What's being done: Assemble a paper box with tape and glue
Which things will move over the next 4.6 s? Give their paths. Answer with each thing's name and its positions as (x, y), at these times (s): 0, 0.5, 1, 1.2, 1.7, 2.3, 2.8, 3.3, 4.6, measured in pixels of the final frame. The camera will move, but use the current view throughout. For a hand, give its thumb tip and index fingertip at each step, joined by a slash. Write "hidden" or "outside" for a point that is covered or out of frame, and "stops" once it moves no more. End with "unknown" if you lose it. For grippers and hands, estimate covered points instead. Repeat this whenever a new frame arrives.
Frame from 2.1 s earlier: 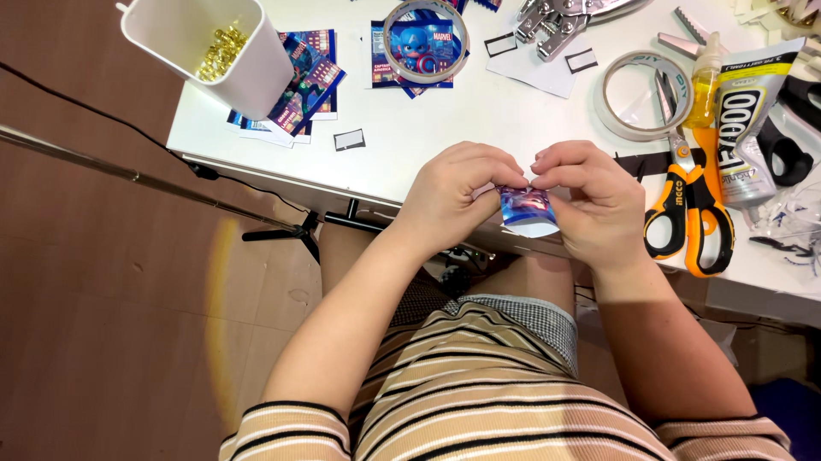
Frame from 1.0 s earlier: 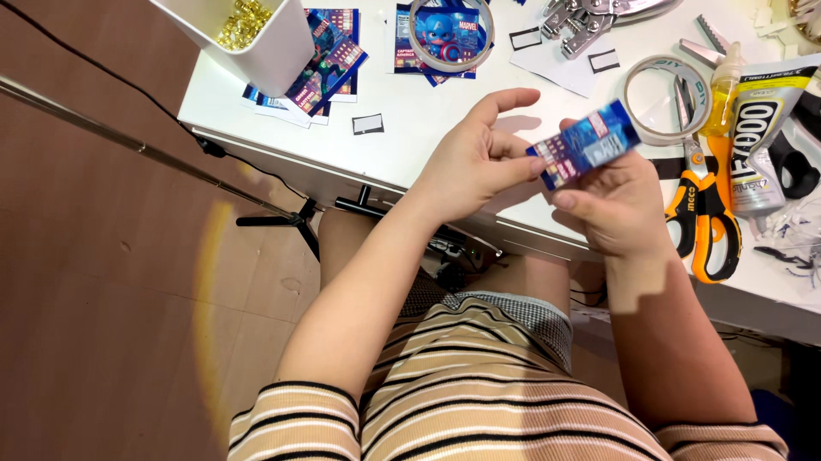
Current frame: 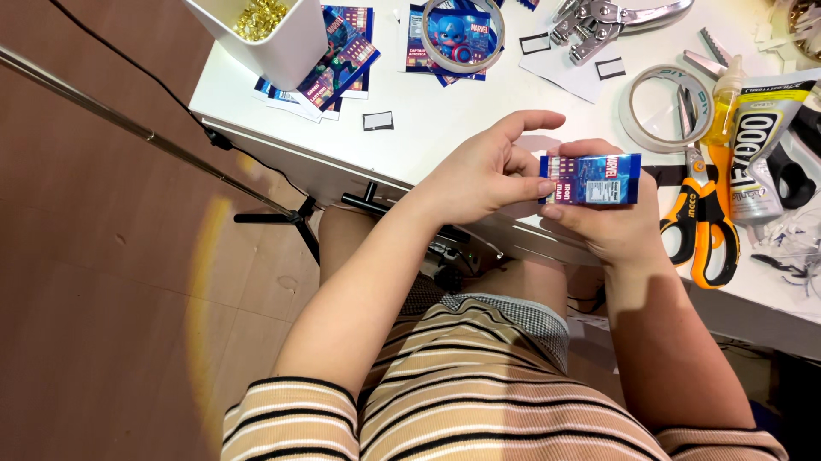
blue Marvel Iron Man paper sleeve: (590, 179) (591, 189) (587, 184) (585, 175) (586, 187) (587, 191) (582, 198) (583, 168) (579, 173)
left hand: (549, 190)/(561, 124) (549, 194)/(563, 131) (545, 187)/(557, 130) (548, 191)/(559, 131) (547, 192)/(560, 147) (551, 176)/(555, 170) (549, 180)/(551, 177) (546, 181)/(547, 172) (549, 182)/(552, 187)
right hand: (540, 213)/(571, 154) (537, 213)/(566, 167) (549, 210)/(576, 154) (552, 203)/(592, 150) (551, 202)/(585, 162) (551, 201)/(585, 172) (549, 211)/(578, 179) (561, 178)/(579, 175) (555, 181)/(568, 174)

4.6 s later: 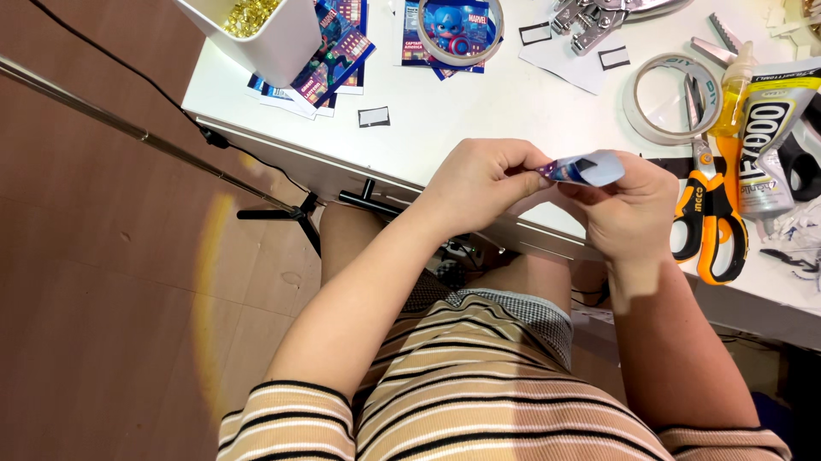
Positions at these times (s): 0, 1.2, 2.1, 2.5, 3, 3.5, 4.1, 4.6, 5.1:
blue Marvel Iron Man paper sleeve: (581, 169) (585, 186) (586, 177) (598, 186) (572, 206) (563, 209) (584, 137) (592, 133) (588, 121)
left hand: (549, 178)/(552, 184) (548, 185)/(556, 178) (547, 182)/(549, 172) (550, 179)/(552, 161) (544, 187)/(551, 175) (543, 193)/(541, 187) (558, 172)/(559, 169) (558, 167)/(563, 165) (557, 167)/(553, 103)
right hand: (556, 177)/(570, 170) (561, 194)/(590, 169) (560, 198)/(583, 152) (554, 184)/(573, 174) (548, 178)/(567, 183) (555, 178)/(559, 186) (566, 170)/(575, 169) (572, 173)/(577, 168) (584, 156)/(585, 157)

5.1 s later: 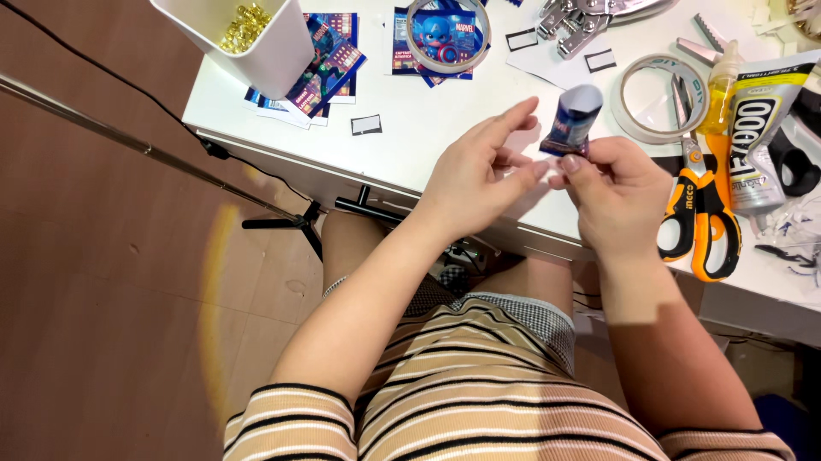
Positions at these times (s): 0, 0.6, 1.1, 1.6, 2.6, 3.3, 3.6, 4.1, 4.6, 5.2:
blue Marvel Iron Man paper sleeve: (572, 123) (521, 152) (530, 157) (524, 158) (555, 138) (570, 137) (567, 172) (558, 209) (562, 196) (573, 182)
left hand: (542, 169)/(536, 106) (527, 177)/(521, 99) (523, 182)/(524, 105) (543, 184)/(538, 107) (511, 227)/(504, 240) (544, 166)/(555, 156) (534, 170)/(541, 168) (532, 185)/(531, 190) (537, 183)/(545, 175) (539, 183)/(546, 177)
right hand: (569, 157)/(571, 158) (564, 174)/(602, 110) (545, 183)/(579, 113) (541, 181)/(584, 118) (567, 170)/(596, 133) (564, 159)/(580, 146) (549, 163)/(562, 156) (547, 182)/(550, 183) (543, 184)/(560, 191) (537, 182)/(561, 181)

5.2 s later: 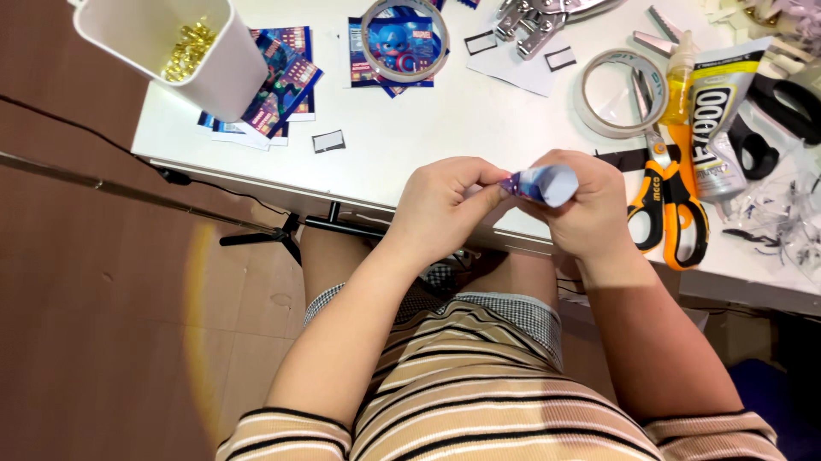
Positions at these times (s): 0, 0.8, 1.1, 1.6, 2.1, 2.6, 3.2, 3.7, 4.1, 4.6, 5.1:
blue Marvel Iron Man paper sleeve: (540, 184) (541, 197) (541, 205) (540, 216) (540, 169) (524, 135) (536, 125) (527, 143) (511, 223) (533, 161) (504, 164)
left hand: (506, 189)/(513, 181) (505, 195)/(510, 193) (501, 196)/(504, 201) (504, 204)/(505, 207) (502, 193)/(506, 193) (500, 176)/(500, 161) (485, 170)/(485, 133) (421, 155)/(439, 129) (456, 204)/(447, 166) (469, 198)/(470, 195) (471, 190)/(473, 185)
right hand: (505, 187)/(528, 184) (501, 201)/(522, 199) (506, 197)/(522, 190) (512, 204)/(524, 206) (508, 194)/(523, 189) (521, 172)/(526, 179) (533, 165)/(532, 165) (523, 177)/(531, 178) (521, 188)/(520, 186) (522, 185)/(530, 198) (506, 192)/(514, 191)

